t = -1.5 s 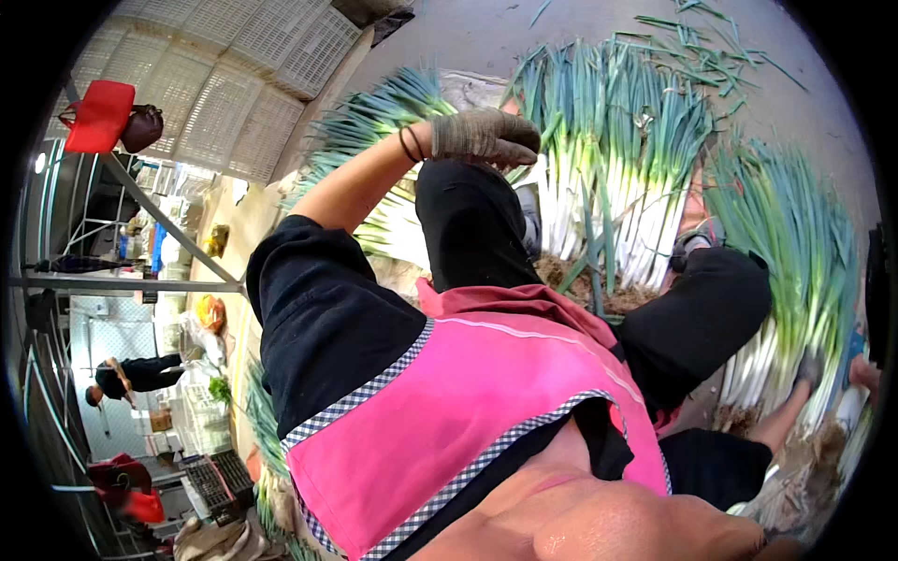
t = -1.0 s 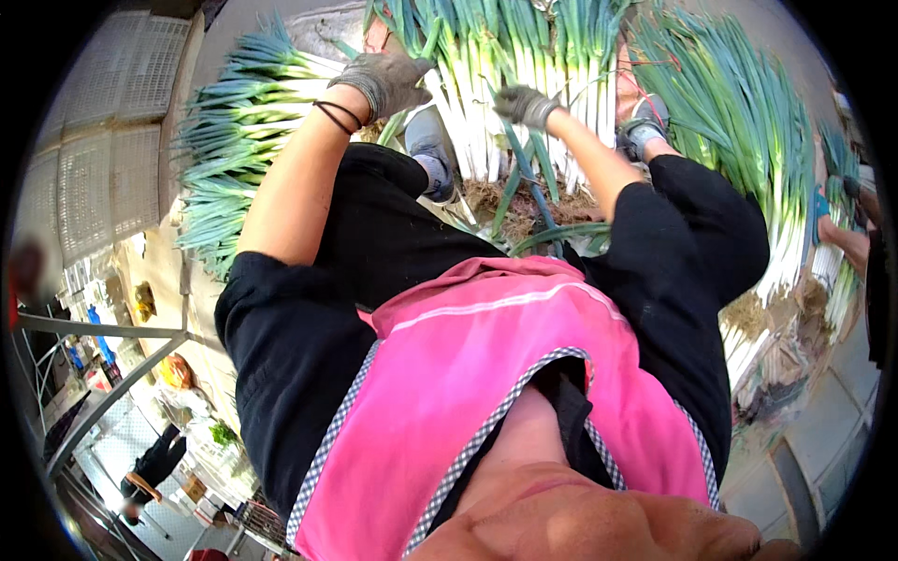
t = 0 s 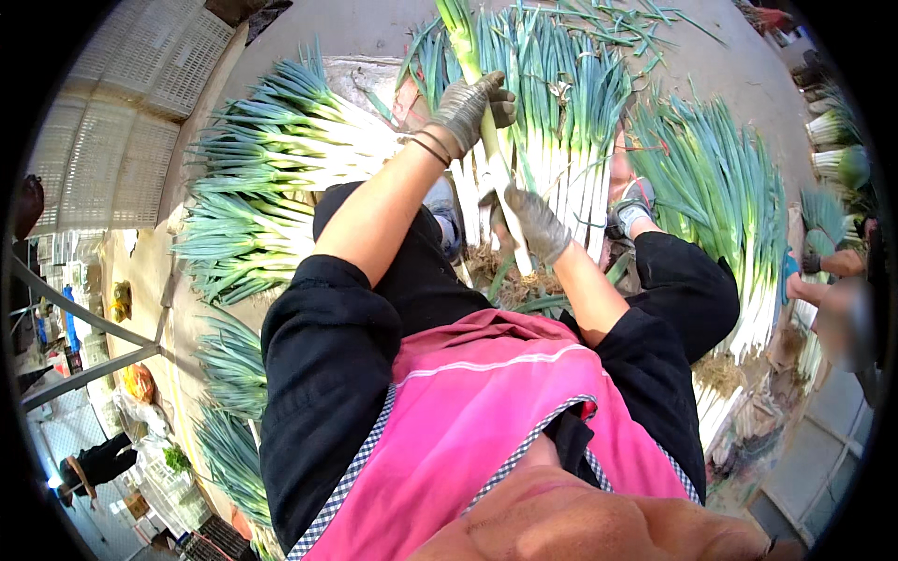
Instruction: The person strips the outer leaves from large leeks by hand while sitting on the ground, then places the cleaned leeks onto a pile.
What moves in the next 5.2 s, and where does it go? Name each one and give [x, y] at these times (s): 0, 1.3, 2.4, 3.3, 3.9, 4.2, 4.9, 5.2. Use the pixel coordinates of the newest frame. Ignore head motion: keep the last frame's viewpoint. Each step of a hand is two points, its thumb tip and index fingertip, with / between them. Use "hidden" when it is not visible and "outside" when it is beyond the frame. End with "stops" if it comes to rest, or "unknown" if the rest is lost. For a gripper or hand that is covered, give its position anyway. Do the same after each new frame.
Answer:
large leek: [487, 123] [375, 53] hidden hidden hidden hidden hidden hidden
large leek: hidden hidden hidden [475, 155] [515, 123] [534, 135] [516, 108] [479, 108]
left hand: [500, 73]/[502, 88] [399, 23]/[402, 42] [266, 290]/[257, 292] [368, 72]/[383, 70] [506, 63]/[512, 75] [520, 45]/[521, 64] [484, 22]/[483, 31] [473, 36]/[465, 44]
right hand: [505, 192]/[494, 214] [541, 210]/[536, 216] [509, 221]/[513, 228] [470, 219]/[483, 216] [557, 220]/[526, 220] [526, 174]/[531, 191] [592, 229]/[557, 226] [564, 249]/[574, 235]

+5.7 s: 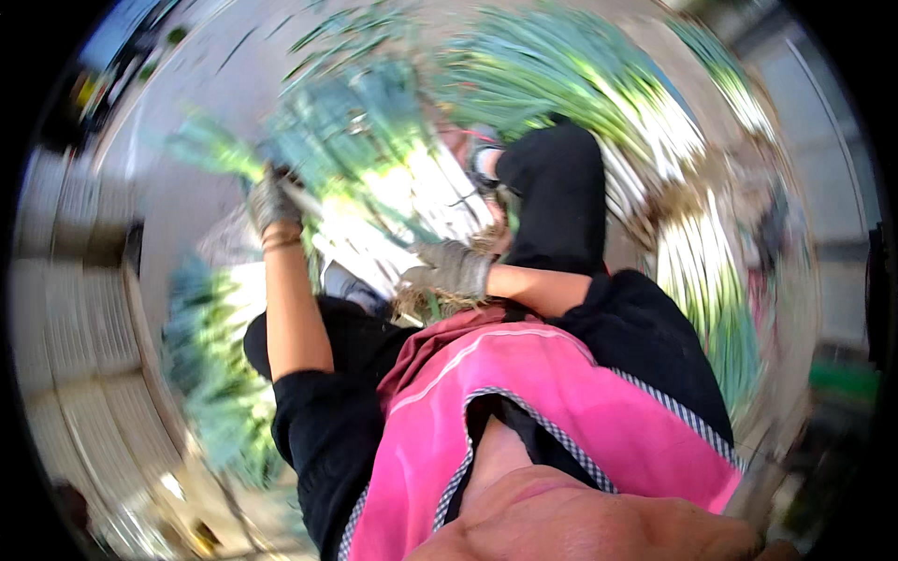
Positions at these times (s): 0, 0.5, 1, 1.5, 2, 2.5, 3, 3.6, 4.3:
large leek: [306, 202] [554, 9] [643, 106] [651, 111] hidden hidden hidden hidden hidden
large leek: hidden hidden hidden hidden hidden [381, 222] [310, 184] [317, 181] [300, 194]
left hand: [268, 159]/[282, 165] [416, 141]/[419, 137] [369, 206]/[368, 204] [350, 209]/[347, 207] [321, 176]/[315, 171] [315, 252]/[303, 233] [313, 215]/[301, 213] [302, 153]/[305, 154] [240, 158]/[253, 158]
right hand: [408, 283]/[408, 254] [591, 119]/[578, 120] [664, 168]/[663, 168] [686, 157]/[690, 148] [552, 78]/[539, 63] [412, 277]/[416, 263] [347, 233]/[358, 238] [346, 213]/[350, 211] [446, 253]/[428, 235]

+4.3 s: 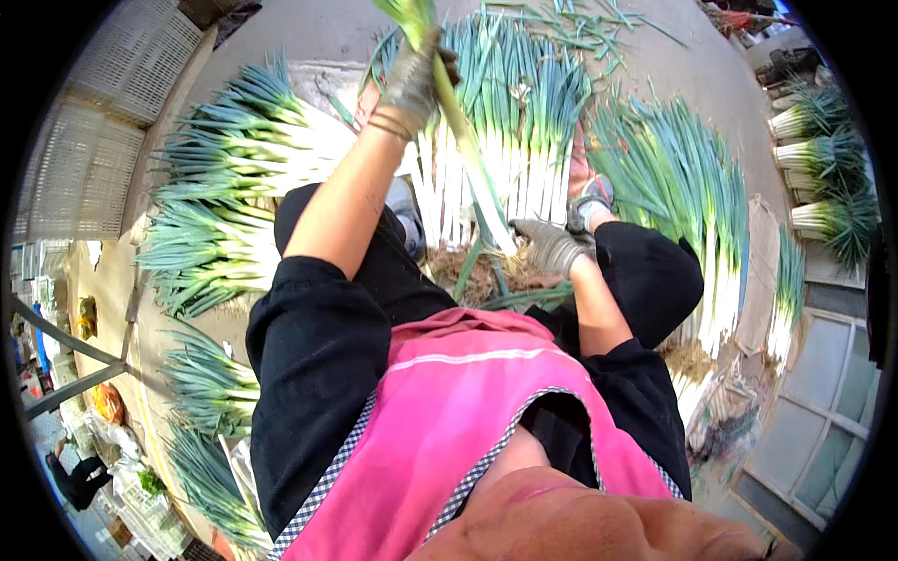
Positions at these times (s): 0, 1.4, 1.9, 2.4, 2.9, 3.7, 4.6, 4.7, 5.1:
large leek: [449, 105] [479, 114] [750, 231] hidden hidden hidden hidden hidden hidden
large leek: hidden hidden hidden hidden [451, 172] [445, 138] [481, 126] [470, 120] [487, 80]
left hand: [440, 30]/[441, 40] [494, 69]/[488, 82] [550, 180]/[540, 172] [493, 94]/[481, 98] [415, 130]/[405, 113] [411, 153]/[398, 144] [461, 42]/[465, 51] [456, 35]/[459, 45] [501, 64]/[498, 74]
right hand: [515, 250]/[509, 225] [496, 238]/[510, 217] [720, 282]/[721, 280] [731, 241]/[729, 236] [445, 227]/[448, 228] [447, 181]/[442, 188] [480, 210]/[482, 213] [492, 242]/[493, 227] [553, 220]/[530, 238]

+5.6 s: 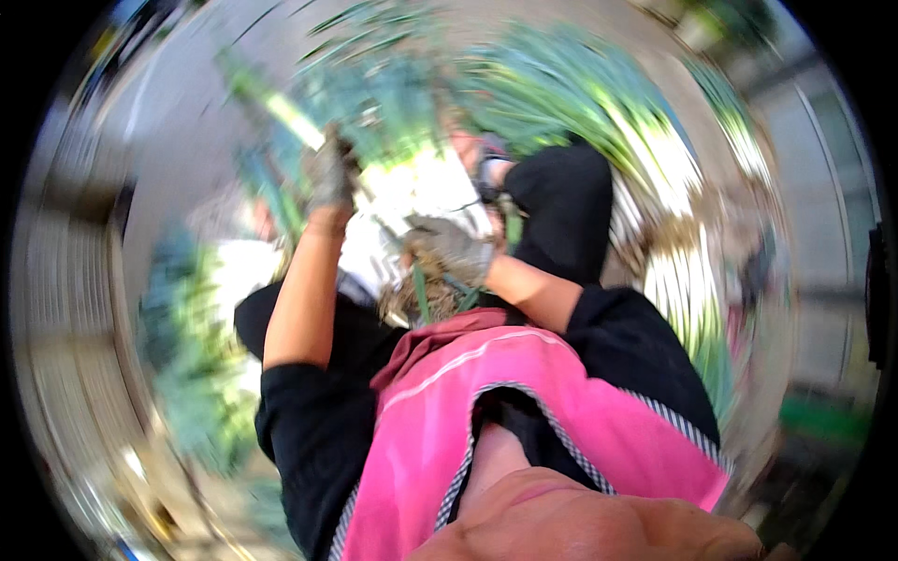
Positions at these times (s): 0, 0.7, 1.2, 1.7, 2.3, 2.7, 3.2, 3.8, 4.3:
large leek: [337, 161] [700, 138] hidden hidden hidden hidden hidden hidden hidden
large leek: hidden hidden hidden [349, 238] [304, 200] [326, 163] [355, 159] [354, 154] [344, 150]
left hand: [343, 120]/[353, 140] [412, 170]/[410, 167] [318, 142]/[325, 140] [234, 219]/[242, 211] [231, 205]/[241, 199] [325, 138]/[344, 147] [342, 103]/[347, 115] [316, 99]/[320, 107] [308, 99]/[317, 112]
right hand: [413, 238]/[405, 236] [721, 194]/[717, 194] [461, 130]/[449, 129] [374, 285]/[383, 284] [349, 220]/[349, 230] [404, 219]/[385, 233] [403, 240]/[403, 242] [440, 220]/[433, 234] [418, 236]/[414, 224]

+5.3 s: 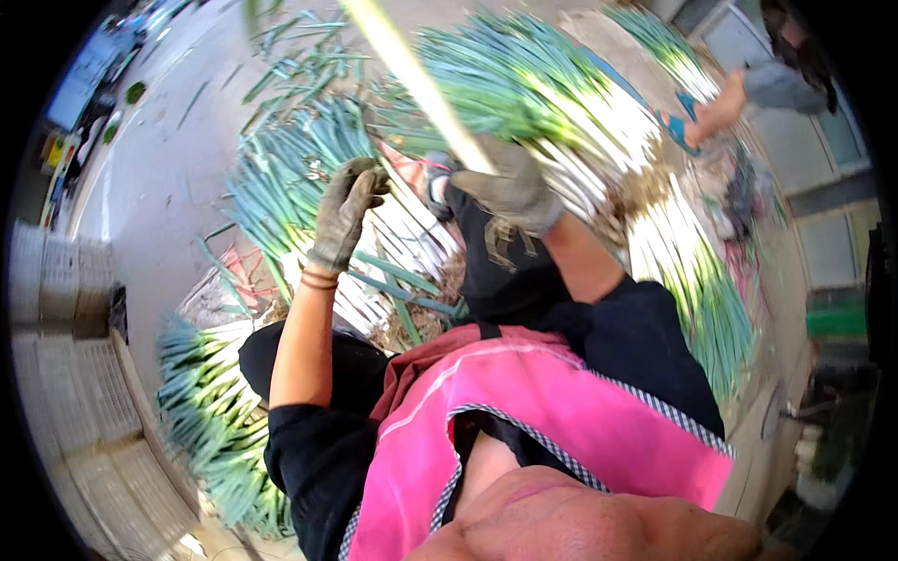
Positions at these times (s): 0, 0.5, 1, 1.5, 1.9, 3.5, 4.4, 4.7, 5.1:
large leek: [390, 49] [356, 151] [322, 214] [325, 247] [284, 264] [270, 230] [249, 278] [276, 256] [457, 14]
outer leek leaf: hidden hidden hidden hidden [305, 258] [395, 295] stops
left hand: [369, 176]/[377, 162] [284, 134]/[329, 116] [257, 199]/[267, 197] [268, 227]/[275, 220] [226, 243]/[227, 241] [212, 237]/[234, 222] [189, 273]/[197, 279] [221, 230]/[231, 233] [293, 167]/[304, 167]
right hand: [457, 180]/[452, 154] [469, 257]/[442, 277] [373, 264]/[377, 258] [285, 236]/[282, 230] [339, 289]/[338, 283] [320, 273]/[315, 281] [431, 284]/[417, 251] [362, 298]/[356, 264] [517, 109]/[521, 98]

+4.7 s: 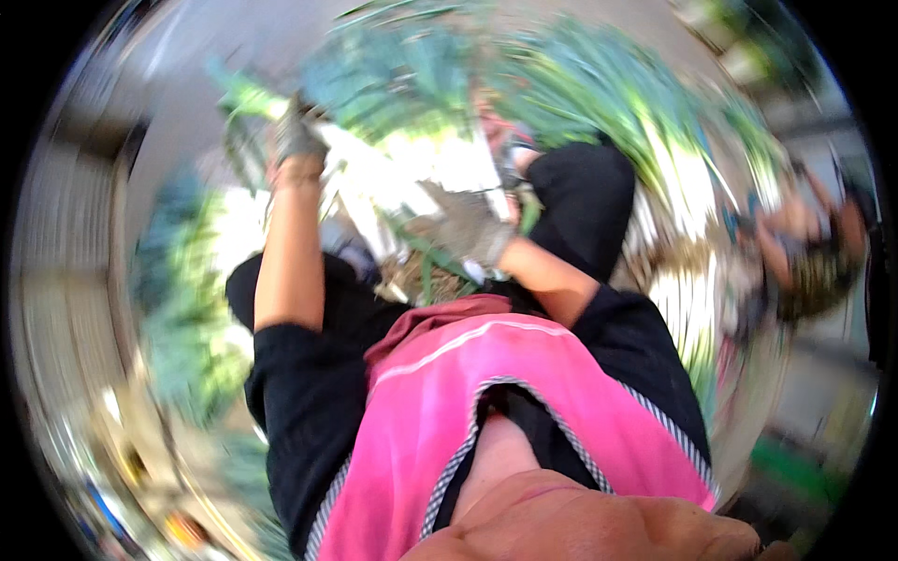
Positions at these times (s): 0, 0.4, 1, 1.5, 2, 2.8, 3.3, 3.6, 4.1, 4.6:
large leek: [337, 143] [624, 20] [663, 161] hidden hidden hidden hidden hidden hidden hidden
large leek: hidden hidden hidden hidden [350, 182] [336, 122] [390, 124] [379, 124] [389, 122] [674, 110]
left hand: [298, 90]/[306, 98] [421, 63]/[425, 69] [355, 122]/[359, 126] [315, 85]/[326, 89] [226, 177]/[243, 167] [304, 128]/[313, 131] [379, 74]/[381, 83] [333, 55]/[350, 71] [382, 58]/[388, 71] [455, 120]/[456, 119]
right hand: [425, 223]/[431, 187] [645, 132]/[647, 124] [705, 221]/[709, 229] [431, 153]/[429, 151] [367, 241]/[370, 238] [392, 161]/[385, 166] [413, 150]/[397, 172] [448, 241]/[449, 238] [437, 239]/[443, 213] [667, 185]/[679, 178]

